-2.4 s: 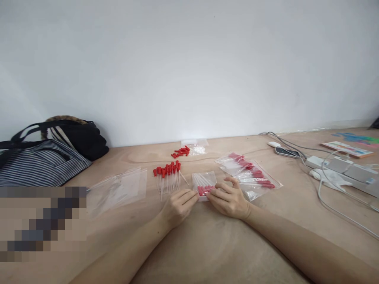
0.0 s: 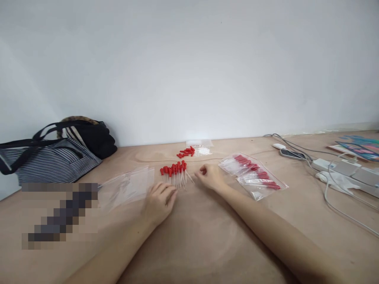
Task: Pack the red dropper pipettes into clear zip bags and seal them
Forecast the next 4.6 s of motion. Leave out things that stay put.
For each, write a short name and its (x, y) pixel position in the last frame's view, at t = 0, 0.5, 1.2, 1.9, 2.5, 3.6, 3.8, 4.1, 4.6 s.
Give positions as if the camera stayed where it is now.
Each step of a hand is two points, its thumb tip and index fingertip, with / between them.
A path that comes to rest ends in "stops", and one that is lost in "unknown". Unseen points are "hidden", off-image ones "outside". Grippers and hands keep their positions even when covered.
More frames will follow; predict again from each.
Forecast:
clear zip bag: (126, 187) (123, 185) (191, 194) (192, 214) (184, 212) (182, 214) (182, 214) (183, 213) (182, 210)
bunch of red droppers: hidden hidden hidden (200, 174) (212, 188) (209, 185) (209, 185) (209, 185) (212, 190)
left hand: (174, 191)/(176, 191) (137, 187)/(133, 185) (177, 211)/(188, 214) (192, 229)/(199, 209) (205, 244)/(201, 194) (207, 235)/(201, 194) (207, 234)/(201, 193) (204, 238)/(201, 193) (201, 228)/(198, 191)
right hand: (197, 171)/(201, 172) (181, 174)/(186, 176) unknown

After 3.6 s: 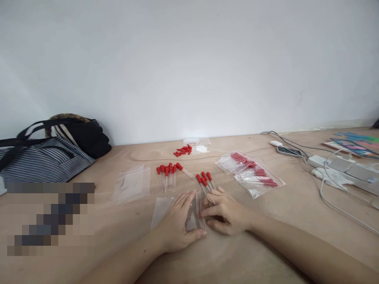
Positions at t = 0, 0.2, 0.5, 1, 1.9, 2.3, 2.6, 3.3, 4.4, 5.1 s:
bunch of red droppers: (206, 184) (206, 184) (206, 184) (209, 189) (224, 192) (215, 195) (211, 199) (201, 216) (188, 220) (183, 215)
left hand: (204, 235)/(198, 193) (204, 234)/(198, 192) (201, 237)/(198, 192) (198, 227)/(195, 190) (201, 234)/(195, 191) (201, 233)/(196, 191) (201, 234)/(195, 191) (203, 236)/(196, 191) (204, 239)/(196, 193) (189, 239)/(188, 191)
right hand: (209, 225)/(202, 222) (209, 237)/(197, 225) (208, 240)/(188, 221) (212, 180)/(208, 182) (224, 182)/(227, 187) (217, 193)/(216, 194) (212, 199)/(211, 197) (211, 232)/(205, 207) (202, 221)/(198, 222) (209, 181)/(212, 173)

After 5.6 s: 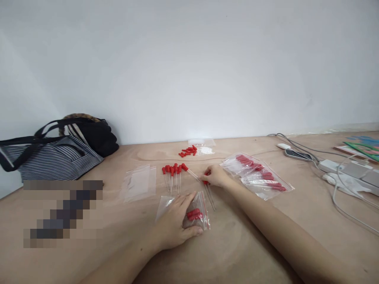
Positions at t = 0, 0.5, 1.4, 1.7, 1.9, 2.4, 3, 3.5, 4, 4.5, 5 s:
pair of red droppers: (209, 192) (232, 200) (220, 192) (218, 191) (211, 195) (202, 204) (195, 207) hidden hidden hidden hidden
red dropper pipette: hidden (215, 167) (215, 167) (215, 167) (215, 167) (215, 167) (215, 167) (216, 166) (213, 166) (223, 202) (216, 212)
left hand: (199, 231)/(198, 194) (202, 230)/(199, 194) (203, 228)/(201, 194) (204, 228)/(201, 195) (204, 228)/(201, 194) (203, 228)/(202, 194) (203, 227)/(202, 194) (203, 224)/(199, 195) (201, 226)/(201, 195) (206, 221)/(205, 193) (206, 222)/(206, 194)
right hand: (201, 179)/(204, 181) (217, 183)/(218, 183) (227, 176)/(226, 177) (227, 176)/(226, 176) (219, 185)/(220, 185) (205, 201)/(205, 201) (197, 205)/(204, 203) (217, 168)/(213, 169) (215, 168)/(211, 169) (226, 202)/(219, 196) (223, 214)/(216, 210)

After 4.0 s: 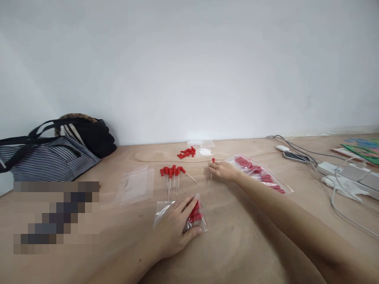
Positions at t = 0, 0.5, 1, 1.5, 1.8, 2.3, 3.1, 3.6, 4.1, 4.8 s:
clear zip bag: (181, 215) (186, 214) (187, 213) (187, 214) (186, 215) (216, 232) (212, 188) (208, 183) (209, 186) (211, 190)
red dropper pipette: (212, 168) (222, 206) (215, 217) (210, 220) (202, 222) hidden hidden hidden hidden hidden
left hand: (199, 230)/(200, 198) (204, 225)/(204, 196) (204, 226)/(205, 197) (205, 226)/(206, 199) (207, 227)/(206, 199) (240, 260)/(243, 229) (212, 209)/(213, 205) (203, 198)/(209, 197) (210, 202)/(208, 203) (204, 191)/(204, 203)
right hand: (214, 171)/(210, 171) (225, 205)/(218, 199) (222, 218)/(215, 214) (215, 223)/(211, 219) (204, 222)/(210, 214) (233, 208)/(231, 208) (225, 204)/(218, 198) (224, 193)/(223, 193) (227, 197)/(224, 197) (222, 205)/(217, 195)

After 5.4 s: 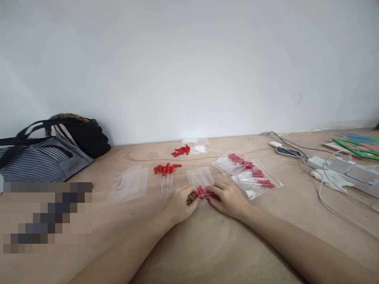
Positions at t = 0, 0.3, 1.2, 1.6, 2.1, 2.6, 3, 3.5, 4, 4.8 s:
left hand: (197, 199)/(199, 200) (196, 197)/(198, 200) (196, 196)/(196, 200) (192, 194)/(195, 193) (196, 194)/(197, 191) (191, 194)/(197, 193) (191, 193)/(196, 193) (190, 193)/(191, 194) (191, 192)/(195, 192) (196, 192)/(202, 192)
right hand: (210, 196)/(207, 193) (211, 193)/(212, 193) (211, 192)/(207, 191) (215, 196)/(208, 189) (213, 193)/(207, 195) (213, 190)/(214, 195) (215, 190)/(213, 193) (216, 189)/(213, 192) (218, 188)/(211, 189) (213, 192)/(205, 191)

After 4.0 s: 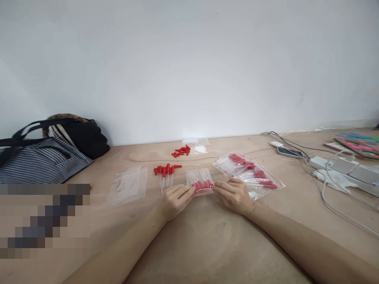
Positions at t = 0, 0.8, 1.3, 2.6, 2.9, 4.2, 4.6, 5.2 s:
clear zip bag: (200, 182) (197, 185) (197, 185) (202, 184) (200, 185) (127, 176) (130, 178) (130, 178)
clear zip bag: hidden hidden hidden hidden hidden (133, 193) (129, 194) (160, 192)
left hand: (192, 194)/(197, 193) (198, 194)/(204, 193) (200, 195)/(203, 196) (193, 197)/(198, 196) (192, 196)/(194, 199) (130, 177)/(124, 172) (120, 183)/(108, 184) (154, 178)/(151, 177)
right hand: (220, 190)/(212, 190) (214, 193)/(207, 192) (212, 194)/(205, 194) (211, 195)/(207, 194) (212, 192)/(216, 192) (209, 189)/(206, 184) (209, 193)/(204, 189) (210, 188)/(206, 186)

